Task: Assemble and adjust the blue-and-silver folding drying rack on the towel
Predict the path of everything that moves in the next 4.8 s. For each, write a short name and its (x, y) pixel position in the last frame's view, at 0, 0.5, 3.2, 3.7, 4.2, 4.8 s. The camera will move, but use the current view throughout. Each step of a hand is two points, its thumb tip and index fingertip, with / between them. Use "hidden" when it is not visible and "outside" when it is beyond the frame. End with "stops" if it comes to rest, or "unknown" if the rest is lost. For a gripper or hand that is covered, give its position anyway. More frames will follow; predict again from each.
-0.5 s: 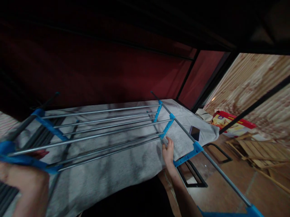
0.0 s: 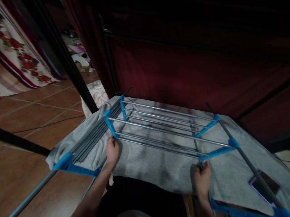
silver metal rod: hidden hidden hidden hidden (73, 95) (157, 87)
right hand: (197, 167)/(205, 161) (179, 173)/(179, 163) (178, 171)/(179, 163) (179, 172)/(179, 163) (179, 171)/(178, 163) (179, 171)/(178, 161)

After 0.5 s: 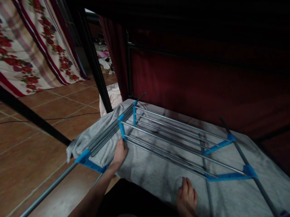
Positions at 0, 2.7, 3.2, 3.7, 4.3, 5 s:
silver metal rod: hidden hidden hidden (98, 100) (171, 103) (166, 162)
right hand: (183, 189)/(183, 179) (182, 187)/(183, 178) (182, 188)/(183, 179) (182, 187)/(182, 178) (183, 187)/(182, 176) (193, 188)/(193, 179)

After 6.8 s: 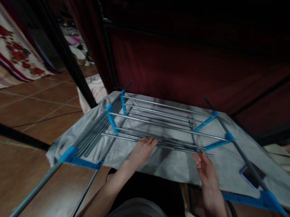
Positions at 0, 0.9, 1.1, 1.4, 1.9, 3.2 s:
silver metal rod: (155, 145) (159, 134) (160, 134) (162, 132) (161, 131) (160, 135)
left hand: (152, 147)/(155, 146) (158, 138)/(158, 136) (158, 137)/(158, 135) (159, 135)/(159, 133) (160, 133)/(161, 131) (164, 136)/(163, 135)

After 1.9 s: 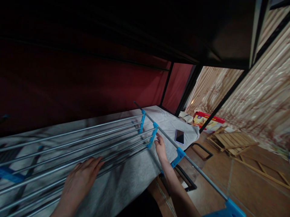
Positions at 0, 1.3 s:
silver metal rod: (101, 161) (101, 167)
right hand: (155, 142)/(157, 135) (124, 159)/(118, 154)

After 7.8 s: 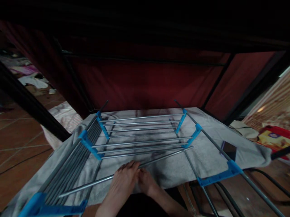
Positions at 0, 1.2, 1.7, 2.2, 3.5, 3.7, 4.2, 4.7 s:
blue-and-silver drying rack: (144, 142) (149, 135) (150, 134) (149, 133) (144, 134) stops
silver metal rod: (138, 167) hidden hidden (147, 137) (144, 143) (145, 144) stops

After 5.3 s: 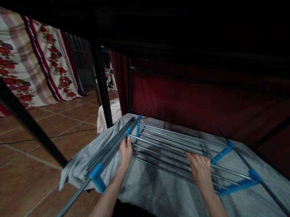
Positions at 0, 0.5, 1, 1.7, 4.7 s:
right hand: (190, 161)/(185, 154) (190, 160)/(185, 154) (182, 158)/(180, 150) (172, 152)/(171, 150) (249, 175)/(256, 181)

